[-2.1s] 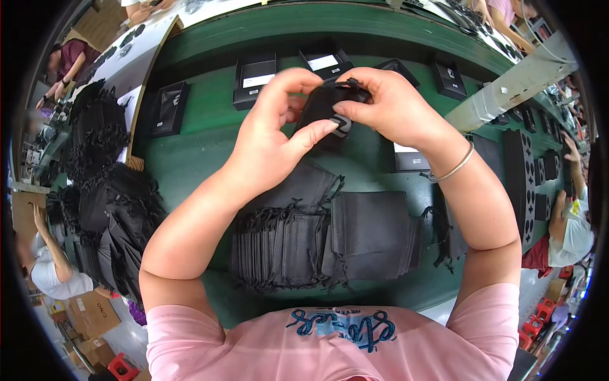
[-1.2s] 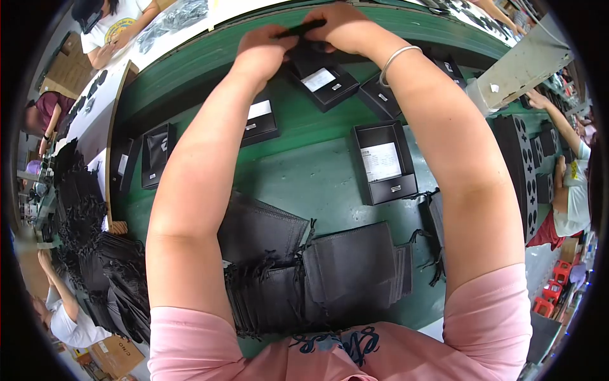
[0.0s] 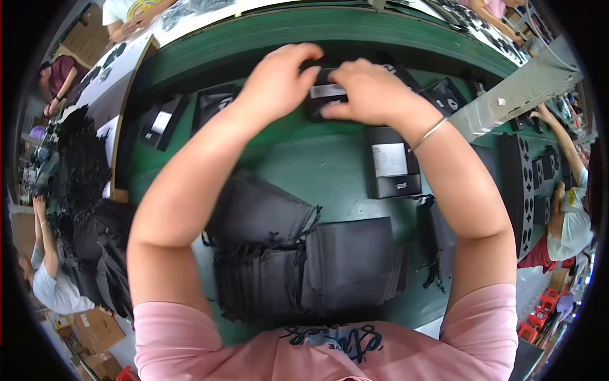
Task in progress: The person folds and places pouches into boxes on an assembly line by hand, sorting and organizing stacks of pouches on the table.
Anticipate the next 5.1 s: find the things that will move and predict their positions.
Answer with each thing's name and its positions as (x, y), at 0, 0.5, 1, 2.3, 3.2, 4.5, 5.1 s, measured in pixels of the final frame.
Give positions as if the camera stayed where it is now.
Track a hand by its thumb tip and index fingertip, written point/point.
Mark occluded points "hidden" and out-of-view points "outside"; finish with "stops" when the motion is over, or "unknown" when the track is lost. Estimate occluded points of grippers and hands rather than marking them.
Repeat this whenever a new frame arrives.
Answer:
black drawstring pouch with logo: (262, 211) (259, 213) (242, 209) (227, 240) (294, 88) (379, 153) (379, 153)
open black box with white label: (325, 95) (372, 156) (386, 156) stops
left hand: (310, 73)/(315, 57) (209, 222)/(206, 205) (216, 219)/(205, 208) (218, 232)/(212, 204) (286, 63)/(288, 55) (308, 258)/(287, 247) (319, 250)/(313, 236)
right hand: (349, 98)/(346, 84) (388, 196)/(380, 165) (261, 206)/(255, 185) (249, 235)/(240, 214) (313, 64)/(315, 57) (342, 257)/(338, 220) (350, 255)/(349, 228)

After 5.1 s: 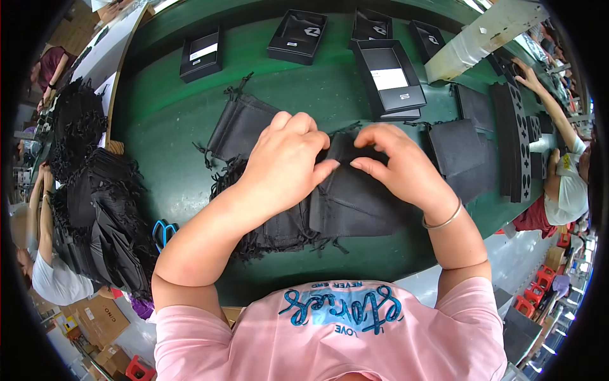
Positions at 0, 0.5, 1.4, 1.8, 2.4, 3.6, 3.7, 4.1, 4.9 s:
black drawstring pouch with logo: (245, 129) (261, 131) (264, 107) (274, 120) (295, 65) (364, 24) (362, 17) hidden hidden
black drawstring pouch with logo: hidden hidden (272, 126) (272, 126) (272, 126) (272, 126) (272, 126) (256, 119) (257, 64)
open black box with white label: (389, 78) (389, 78) (389, 78) (389, 78) (389, 78) (389, 78) (389, 78) (343, 39) (302, 23)
left hand: (329, 163)/(322, 148) (236, 120)/(225, 111) (257, 133)/(245, 115) (256, 102)/(248, 97) (273, 53)/(274, 41) (348, 12)/(343, 2) (338, 19)/(332, 13) (214, 98)/(198, 94) (250, 57)/(245, 36)
right hand: (361, 170)/(357, 142) (308, 128)/(306, 107) (268, 105)/(251, 94) (285, 98)/(278, 82) (311, 51)/(299, 44) (370, 11)/(370, 3) (383, 25)/(386, 15) (369, 88)/(349, 55) (290, 62)/(287, 53)

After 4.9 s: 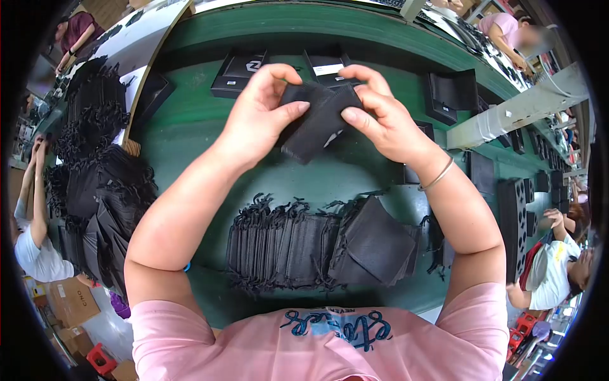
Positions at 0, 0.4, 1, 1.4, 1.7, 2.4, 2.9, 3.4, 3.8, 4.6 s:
black drawstring pouch with logo: (319, 119) (354, 139) (387, 50) (392, 69) (400, 80) (371, 86) stops
black drawstring pouch with logo: (379, 240) (379, 240) (379, 240) (379, 240) (379, 240) (379, 240) (379, 240) (365, 239) (308, 200) (310, 207)
open black box with white label: (414, 162) (414, 162) (414, 162) (414, 162) (414, 162) (414, 162) (399, 137) (399, 149) stops
fanned row of black pouches: (281, 248) (281, 248) (281, 248) (281, 248) (281, 248) (281, 248) (281, 248) (275, 241) (221, 198) (227, 205)
flat stack of black pouches: (375, 249) (375, 249) (375, 249) (375, 249) (375, 249) (375, 249) (375, 249) (366, 249) (314, 208) (321, 221)
left hand: (307, 105)/(306, 81) (342, 124)/(348, 96) (372, 40)/(368, 36) (372, 48)/(367, 45) (376, 63)/(372, 58) (334, 118)/(338, 109) (244, 217)/(240, 201) (311, 289)/(319, 273) (253, 246)/(251, 224) (284, 208)/(283, 189)
right hand: (344, 120)/(343, 111) (358, 125)/(364, 113) (385, 47)/(384, 37) (392, 55)/(389, 48) (393, 67)/(393, 56) (427, 157)/(421, 138) (412, 180)/(400, 151) (375, 263)/(372, 223) (316, 207)/(307, 166) (325, 192)/(322, 177)

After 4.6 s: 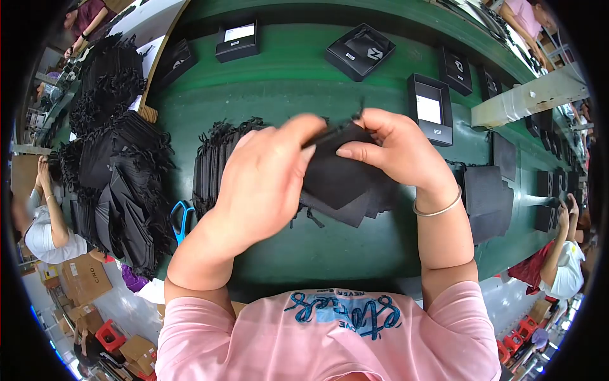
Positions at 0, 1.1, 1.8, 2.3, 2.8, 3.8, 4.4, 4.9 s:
black drawstring pouch with logo: (338, 167) (334, 143) (321, 25) (342, 40) (453, 53) stops
black drawstring pouch with logo: (341, 205) (341, 205) (341, 205) (341, 205) (334, 183) (355, 166) (338, 149) (334, 140)
left hand: (311, 164)/(311, 143) (310, 136)/(317, 106) (306, 8)/(304, 6) (322, 26)/(326, 17) (326, 55)/(323, 46) (340, 193)/(340, 170) (326, 162)/(328, 132) (314, 123)/(321, 102)
right hand: (352, 154)/(350, 137) (345, 142)/(340, 129) (327, 11)/(328, 8) (347, 29)/(347, 25) (345, 169)/(349, 146) (356, 158)/(349, 151) (353, 150)/(344, 126) (348, 133)/(342, 115)

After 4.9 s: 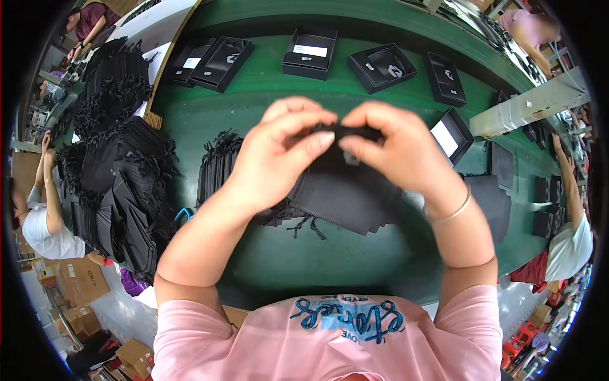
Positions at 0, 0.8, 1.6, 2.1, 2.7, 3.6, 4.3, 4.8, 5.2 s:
black drawstring pouch with logo: (341, 152) (353, 48) (450, 70) stops
black drawstring pouch with logo: (341, 202) (341, 202) (334, 190) (344, 172) (343, 148) (326, 31) (352, 59) (388, 62) (388, 62)
open black box with white label: (188, 63) (188, 63) (239, 52) (426, 73) stops
left hand: (321, 136)/(328, 116) (339, 33)/(339, 28) (308, 41)/(303, 32) (314, 118)/(306, 101) (322, 165)/(323, 136) (317, 27)/(317, 17) (336, 43)/(332, 37) (364, 45)/(349, 46) (336, 173)/(323, 156)
right hand: (353, 145)/(347, 128) (364, 39)/(364, 33) (353, 164)/(364, 156) (369, 163)/(372, 157) (370, 158)/(360, 142) (337, 25)/(337, 19) (358, 43)/(360, 40) (349, 172)/(354, 144) (366, 163)/(372, 153)

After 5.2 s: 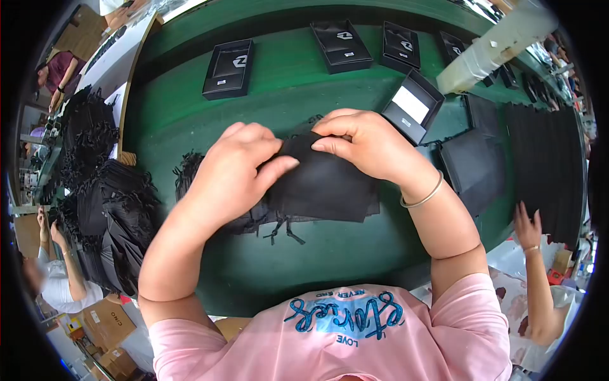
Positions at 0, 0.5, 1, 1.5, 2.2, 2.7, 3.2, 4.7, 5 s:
black drawstring pouch with logo: (322, 176) (356, 189) (384, 181) (413, 177) (268, 71) (247, 28) (294, 29) (356, 43) (356, 43)
black drawstring pouch with logo: hidden hidden hidden (325, 188) (325, 188) (325, 188) (325, 188) (326, 173) (323, 157)
open black box with white label: (412, 106) (412, 106) (412, 106) (400, 87) (357, 47) stops
left hand: (289, 168)/(274, 155) (345, 210)/(355, 200) (380, 192)/(381, 179) (383, 122)/(402, 104) (257, 55)/(260, 41) (234, 20)/(232, 13) (281, 21)/(273, 17) (278, 161)/(259, 139) (306, 169)/(291, 139)
right hand: (322, 151)/(325, 139) (364, 187)/(355, 170) (402, 188)/(395, 172) (433, 166)/(428, 143) (276, 60)/(273, 56) (247, 15)/(249, 7) (292, 17)/(294, 12) (329, 154)/(324, 139) (319, 146)/(311, 131)

